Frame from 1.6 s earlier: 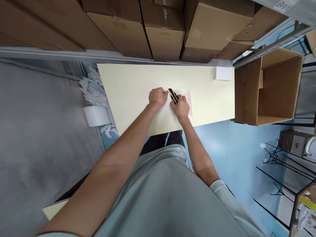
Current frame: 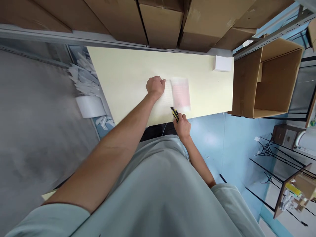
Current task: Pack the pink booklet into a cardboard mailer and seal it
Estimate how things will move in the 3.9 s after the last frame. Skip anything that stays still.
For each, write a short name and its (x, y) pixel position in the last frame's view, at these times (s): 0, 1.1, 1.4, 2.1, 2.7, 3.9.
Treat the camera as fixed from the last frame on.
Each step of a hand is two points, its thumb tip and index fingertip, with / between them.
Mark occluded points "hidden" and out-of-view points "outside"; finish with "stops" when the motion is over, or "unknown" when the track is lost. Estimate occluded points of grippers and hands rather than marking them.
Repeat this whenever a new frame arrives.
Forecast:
yellow and black utility knife: (175, 115) (210, 100) (256, 20) outside outside outside
pink booklet: (181, 94) (181, 98) (200, 96) (195, 89) (182, 94) (180, 95)
translucent white wrapping sheet: (178, 95) (187, 97) (208, 93) (205, 88) (200, 88) (182, 91)
left hand: (164, 80)/(162, 84) (182, 74)/(185, 75) (245, 14)/(246, 12) (187, 45)/(187, 41) (175, 97)/(175, 96) (170, 98)/(169, 95)
right hand: (176, 119)/(177, 116) (206, 104)/(210, 98) (246, 36)/(250, 24) outside (195, 93)/(192, 86) (183, 94)/(186, 95)

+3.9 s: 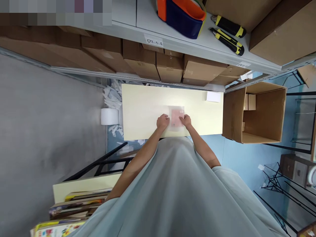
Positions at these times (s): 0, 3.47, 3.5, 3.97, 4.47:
pink booklet: (177, 118) (133, 101) (133, 101) (136, 102) (136, 102)
translucent white wrapping sheet: (177, 117) (130, 99) (130, 99) (135, 102) (135, 102)
left hand: (169, 119)/(168, 117) (124, 104)/(124, 102) (124, 104)/(124, 102) (112, 104)/(113, 104) (94, 152)/(92, 152)
right hand: (179, 117)/(182, 118) (130, 101)/(135, 101) (130, 101)/(135, 101) (86, 161)/(89, 160) (122, 226)/(116, 226)

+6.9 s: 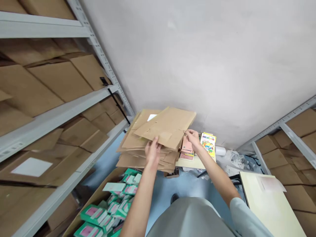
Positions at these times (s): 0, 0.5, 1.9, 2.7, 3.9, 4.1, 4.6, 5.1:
small brown cardboard mailer box: (167, 127) (224, 135) outside outside outside outside outside outside
left hand: (158, 137)/(156, 137) (225, 138)/(222, 137) (297, 208)/(299, 211) (309, 212)/(303, 208) outside outside outside (304, 234)/(297, 229)
right hand: (184, 130)/(186, 134) (257, 160)/(253, 163) outside outside outside outside outside outside

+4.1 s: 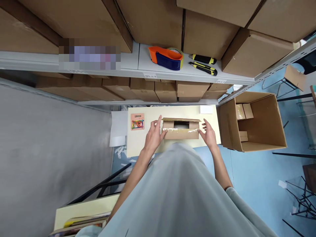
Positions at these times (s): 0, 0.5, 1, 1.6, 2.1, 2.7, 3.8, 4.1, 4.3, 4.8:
orange and blue tape dispenser: (166, 58) (166, 58) (166, 58) (166, 58) (166, 58) (159, 55) (177, 124) (173, 132) (176, 135) (176, 146)
left hand: (166, 130)/(162, 118) (169, 128)/(170, 126) (172, 132)/(171, 128) (173, 131)/(170, 129) (163, 115)/(163, 112) (156, 69)/(157, 62) (165, 136)/(168, 130) (151, 133)/(152, 122) (155, 135)/(159, 130) (162, 144)/(165, 145)
right hand: (198, 129)/(200, 121) (196, 130)/(197, 131) (196, 129)/(197, 126) (196, 128)/(197, 124) (189, 111)/(192, 105) (167, 62)/(166, 54) (168, 134)/(169, 127) (169, 145)/(170, 135) (172, 147)/(173, 139) (179, 156)/(179, 150)

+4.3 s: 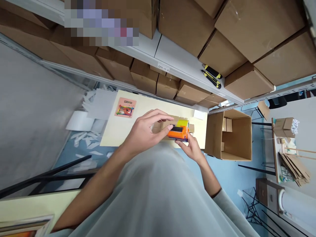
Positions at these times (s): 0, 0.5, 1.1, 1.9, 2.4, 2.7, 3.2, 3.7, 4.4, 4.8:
orange and blue tape dispenser: (179, 131) (178, 141) (180, 149) (188, 137) (186, 131) (187, 131) (189, 133) (211, 137) (203, 135) (204, 136)
left hand: (172, 125)/(174, 121) (171, 135)/(171, 137) (166, 140)/(164, 142) (156, 129)/(154, 129) (163, 126)/(161, 128) (161, 127)/(159, 124) (167, 127)/(164, 128) (168, 128)/(164, 128) (170, 128)/(167, 129) (168, 128)/(165, 127)
right hand: (175, 142)/(175, 135) (177, 151)/(177, 147) (180, 155)/(184, 155) (188, 141)/(196, 142) (182, 135)/(190, 136) (182, 134)/(189, 135) (186, 136)/(194, 137) (212, 139)/(214, 142) (202, 138)/(204, 137) (200, 138)/(202, 137)

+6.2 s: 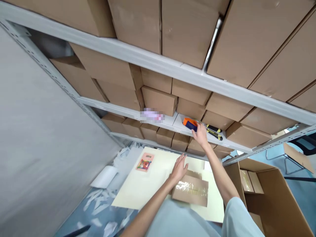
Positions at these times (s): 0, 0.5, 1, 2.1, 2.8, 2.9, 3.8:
small brown cardboard mailer box: (191, 189) (194, 185) (195, 185) (179, 185) (183, 169) (181, 174) (182, 174)
left hand: (185, 164)/(186, 155) (179, 189)/(174, 179) (185, 185)/(183, 184) (168, 184)/(167, 184) (164, 178)/(165, 176) (165, 182)/(165, 181) unknown
right hand: (194, 131)/(196, 125) (204, 189)/(211, 184) (205, 188)/(209, 185) (192, 186)/(192, 185) (195, 186)/(196, 187) (192, 189)/(193, 191) (203, 179)/(198, 178)

